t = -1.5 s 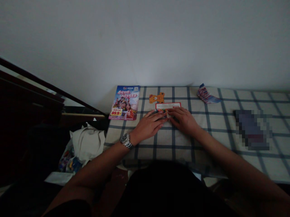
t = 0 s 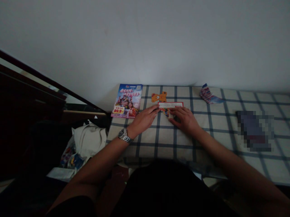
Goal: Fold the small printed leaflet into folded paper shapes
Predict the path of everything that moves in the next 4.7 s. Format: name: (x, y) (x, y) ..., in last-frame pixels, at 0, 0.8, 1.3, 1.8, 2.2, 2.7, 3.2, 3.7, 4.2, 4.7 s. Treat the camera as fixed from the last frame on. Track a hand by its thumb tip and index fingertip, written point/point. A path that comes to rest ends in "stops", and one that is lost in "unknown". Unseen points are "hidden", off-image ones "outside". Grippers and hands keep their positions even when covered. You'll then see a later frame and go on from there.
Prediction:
left hand: (156, 115)/(161, 110) (165, 122)/(169, 115) (169, 126)/(172, 117) (170, 128)/(174, 119) (169, 128)/(173, 120) (170, 128)/(173, 120) (169, 128)/(173, 120) (170, 129)/(173, 120) (170, 125)/(173, 118) (172, 123)/(174, 115)
right hand: (170, 119)/(169, 114) (171, 119)/(169, 113) (175, 116)/(171, 113) (175, 115)/(174, 114) (183, 107)/(183, 108) (184, 106)/(184, 108) (184, 106)/(183, 108) (180, 110)/(179, 109) stops

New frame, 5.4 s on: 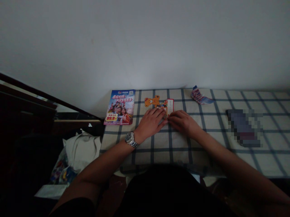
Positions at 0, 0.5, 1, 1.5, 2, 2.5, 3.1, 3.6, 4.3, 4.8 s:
small folded printed leaflet: (167, 108) (165, 115) (164, 115) (164, 115) (163, 115) (163, 115) (164, 116) (164, 116) (165, 117) (167, 113)
left hand: (167, 122)/(167, 113) (165, 123)/(168, 116) (163, 123)/(164, 116) (163, 124)/(164, 117) (163, 123)/(163, 118) (162, 122)/(164, 119) (162, 116)/(162, 114) (161, 118)/(165, 115) (165, 123)/(166, 116) (167, 124)/(166, 116)
right hand: (170, 123)/(167, 121) (173, 116)/(168, 111) (172, 119)/(168, 116) (170, 122)/(168, 117) (170, 121)/(168, 118) (170, 119)/(167, 117) (169, 115)/(168, 115) (168, 113)/(166, 112) (170, 117)/(165, 113) (170, 120)/(165, 114)

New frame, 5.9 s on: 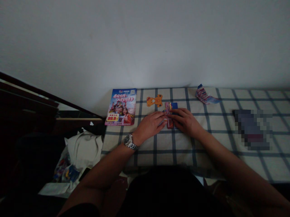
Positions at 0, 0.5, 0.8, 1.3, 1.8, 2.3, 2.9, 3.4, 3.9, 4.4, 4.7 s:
right hand: (173, 121)/(168, 116) (174, 121)/(168, 116) (174, 121)/(168, 116) (174, 122)/(168, 116) (176, 120)/(170, 116) (175, 120)/(170, 117) (175, 120)/(169, 116) (175, 117)/(172, 115) (173, 114)/(172, 114) (173, 117)/(172, 116) (173, 121)/(173, 118)

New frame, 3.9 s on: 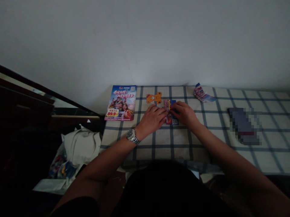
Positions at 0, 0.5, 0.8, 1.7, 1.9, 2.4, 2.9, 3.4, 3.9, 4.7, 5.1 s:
right hand: (172, 111)/(170, 111) (172, 114)/(171, 113) (172, 118)/(171, 115) (172, 117)/(171, 116) (172, 113)/(171, 113) (171, 118)/(170, 115) (172, 123)/(170, 116) (174, 112)/(172, 112) (172, 110)/(171, 110) (171, 98)/(170, 100) (172, 101)/(171, 102)

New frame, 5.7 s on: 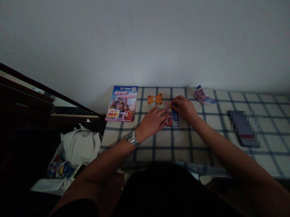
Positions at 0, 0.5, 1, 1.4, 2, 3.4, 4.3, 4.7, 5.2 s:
left hand: (167, 121)/(170, 115) (166, 121)/(170, 116) (166, 121)/(170, 116) (167, 121)/(170, 116) (168, 121)/(169, 114) (166, 120)/(166, 113) (160, 109)/(159, 108) (164, 118)/(167, 111) (167, 124)/(170, 118)
right hand: (172, 106)/(171, 106) (173, 107)/(172, 108) (172, 100)/(171, 101) (173, 104)/(172, 104) (174, 111)/(171, 108) (175, 115)/(172, 113) (179, 111)/(178, 110) (178, 111)/(176, 109) (177, 112)/(173, 106)

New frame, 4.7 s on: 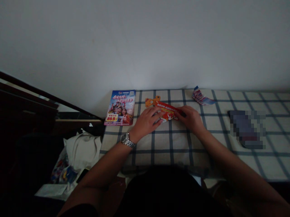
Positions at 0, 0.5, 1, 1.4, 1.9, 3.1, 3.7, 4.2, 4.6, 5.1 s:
left hand: (162, 120)/(165, 113) (165, 127)/(169, 120) (164, 124)/(168, 116) (163, 123)/(164, 115) (164, 126)/(165, 115) (162, 117)/(163, 114) (162, 119)/(164, 117) (163, 122)/(166, 117) (165, 122)/(166, 117) (167, 128)/(168, 123)
right hand: (176, 113)/(174, 111) (175, 114)/(171, 108) (173, 118)/(169, 116) (169, 123)/(166, 120) (171, 121)/(167, 117) (171, 118)/(168, 115) (170, 115)/(166, 113) (170, 115)/(167, 112) (170, 121)/(165, 115) (171, 121)/(167, 116)

